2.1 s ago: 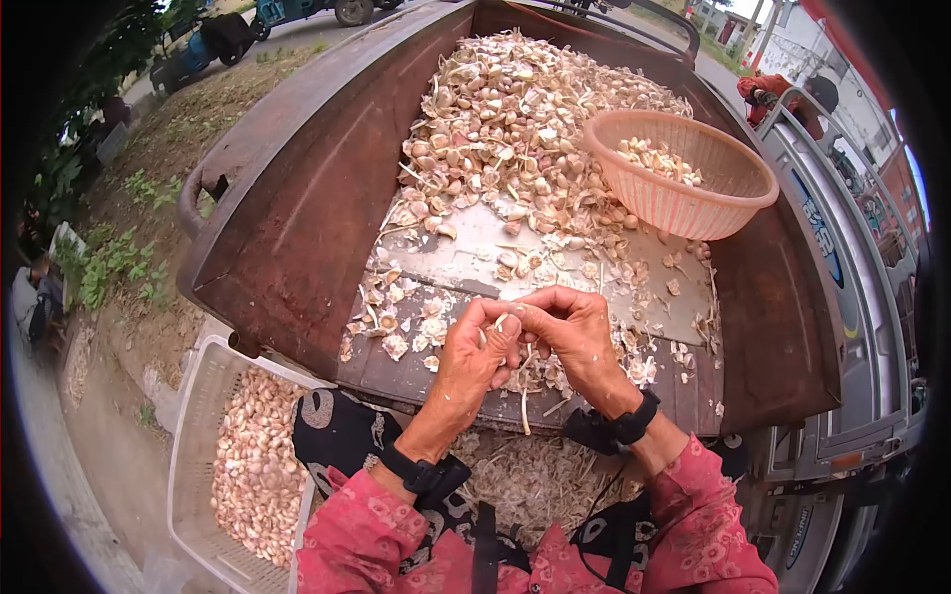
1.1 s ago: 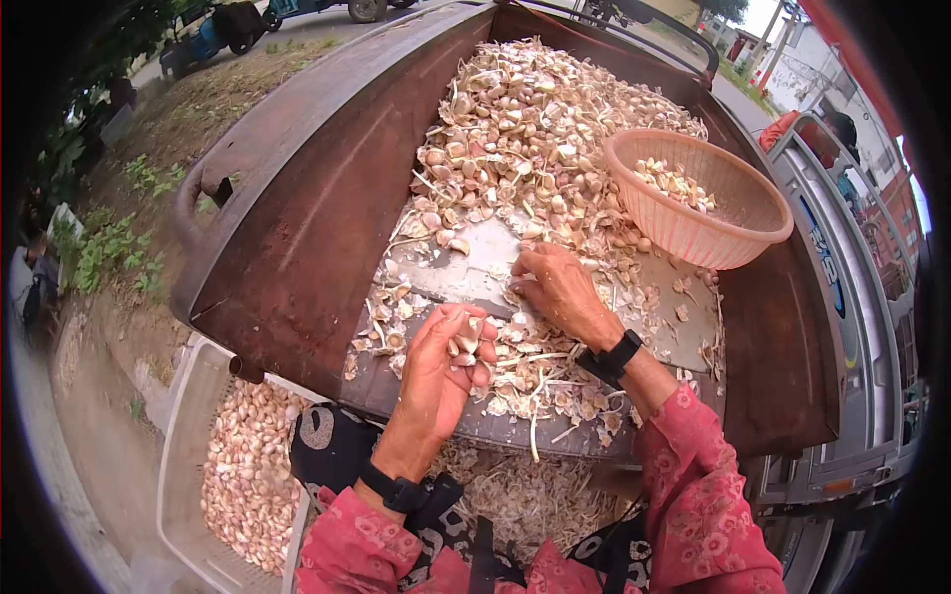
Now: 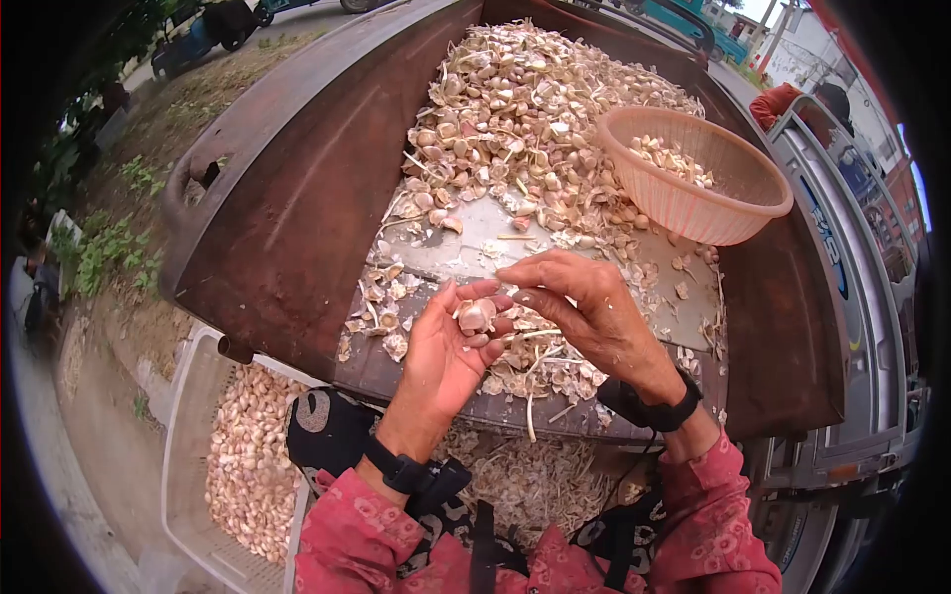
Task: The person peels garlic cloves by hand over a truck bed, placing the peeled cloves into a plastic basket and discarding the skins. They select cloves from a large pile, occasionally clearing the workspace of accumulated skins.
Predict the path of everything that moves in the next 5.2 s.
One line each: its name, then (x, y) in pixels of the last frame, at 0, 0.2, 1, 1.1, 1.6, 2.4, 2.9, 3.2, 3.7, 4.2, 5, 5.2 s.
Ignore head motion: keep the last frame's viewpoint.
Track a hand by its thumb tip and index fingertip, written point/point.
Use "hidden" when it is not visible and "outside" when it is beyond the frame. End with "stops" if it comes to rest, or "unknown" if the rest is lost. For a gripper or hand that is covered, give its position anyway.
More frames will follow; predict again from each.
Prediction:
handful of garlic cloves: (475, 319) (457, 312) (474, 346) (464, 346) (480, 342) (433, 321) (428, 319) (432, 316) (427, 320) (424, 320) (446, 335) (449, 336)
left hand: (450, 285)/(484, 287) (441, 281)/(469, 283) (473, 301)/(487, 311) (473, 298)/(479, 304) (471, 302)/(490, 310) (411, 282)/(434, 280) (407, 279)/(430, 278) (410, 277)/(433, 275) (405, 278)/(427, 277) (401, 280)/(420, 279) (432, 291)/(456, 291) (431, 286)/(463, 289)
right hand: (526, 303)/(513, 281) (527, 299)/(525, 285) (540, 260)/(542, 251) (532, 270)/(537, 260) (524, 318)/(514, 301) (450, 234)/(443, 230) (461, 234)/(456, 222) (425, 189)/(426, 186) (460, 228)/(454, 211) (460, 263)/(451, 252) outside outside

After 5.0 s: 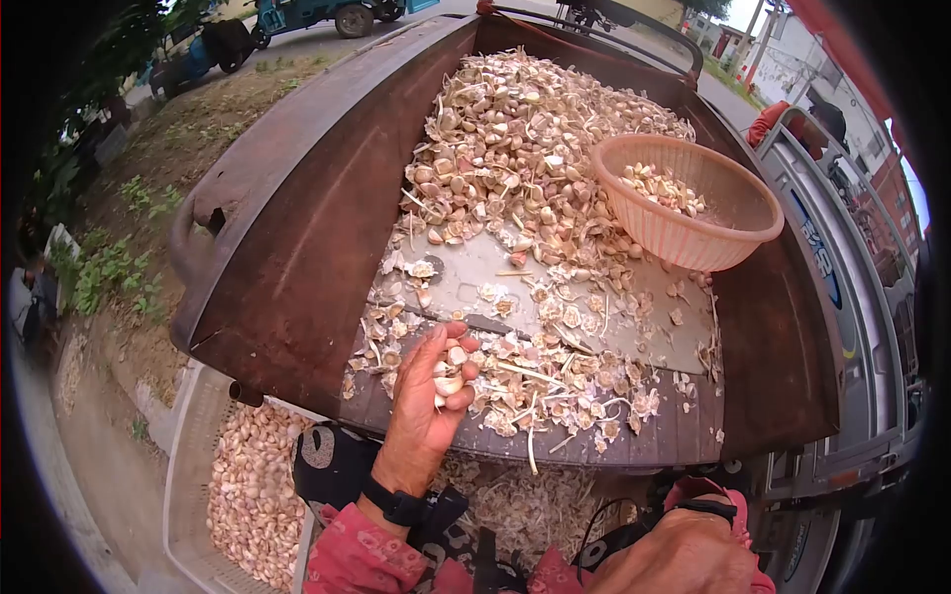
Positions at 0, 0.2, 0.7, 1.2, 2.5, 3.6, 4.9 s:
handful of garlic cloves: (449, 374) (452, 375) (453, 367) (452, 377) (457, 375) (462, 384) (456, 398)
pinkish garlic clove: (517, 258) (517, 258) (510, 257) (546, 556) hidden hidden hidden
pale garlic clove: hidden hidden hidden hidden (518, 252) hidden (690, 175)
left hand: (434, 332)/(457, 332) (433, 327)/(464, 330) (454, 334)/(461, 321) (459, 343)/(460, 327) (467, 331)/(470, 324) (467, 340)/(482, 329) (468, 345)/(484, 340)
right hand: outside outside (525, 260)/(513, 253) (555, 531)/(540, 502) (522, 254)/(520, 250) outside (700, 171)/(689, 171)

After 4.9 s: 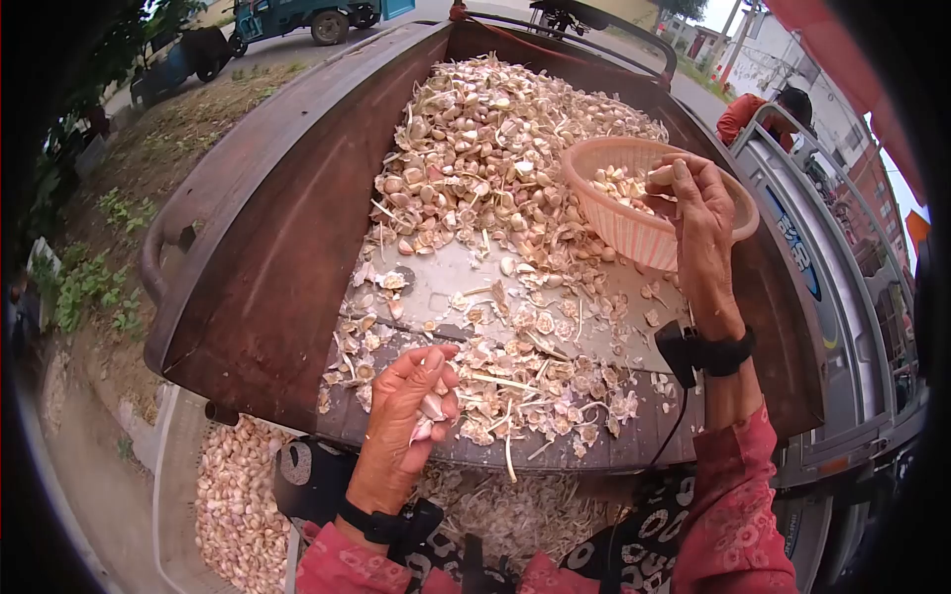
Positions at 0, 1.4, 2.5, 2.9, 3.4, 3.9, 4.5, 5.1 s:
handful of garlic cloves: (429, 410) (436, 405) (432, 399) (438, 407) (447, 417) (466, 425) (461, 407) (469, 417)
garlic clove with loose skin: hidden hidden hidden (532, 495) (521, 412) (514, 361) (482, 372) (502, 367)
right hand: (670, 173)/(659, 173) outside (540, 273)/(533, 265) (556, 471)/(540, 458) outside (524, 366)/(516, 356) (495, 364)/(496, 378) (528, 358)/(516, 353)

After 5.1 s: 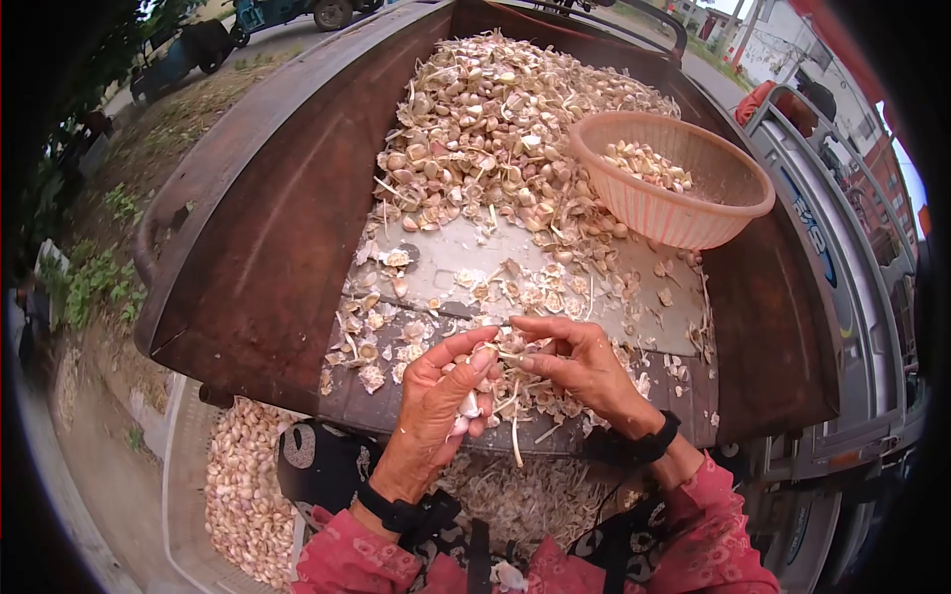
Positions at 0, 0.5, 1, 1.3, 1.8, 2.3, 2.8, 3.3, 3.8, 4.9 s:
handful of garlic cloves: (471, 398) (461, 392) (454, 386) (474, 377) (458, 379) (455, 382) (450, 385) (452, 387) (443, 385) (461, 391)
left hand: (483, 356)/(492, 334) (464, 343)/(487, 334) (463, 341)/(477, 327) (461, 326)/(494, 332) (453, 333)/(472, 342) (451, 339)/(469, 345) (446, 339)/(465, 346) (445, 340)/(464, 348) (449, 337)/(458, 339) (472, 344)/(477, 334)
right hand: (535, 336)/(522, 331) (657, 205)/(659, 172) (566, 254)/(568, 251) (524, 294)/(519, 282) (533, 242)/(528, 235) (526, 236)/(527, 231) (510, 270)/(507, 264) (636, 138)/(624, 114) (544, 252)/(536, 247) (492, 310)/(489, 344)

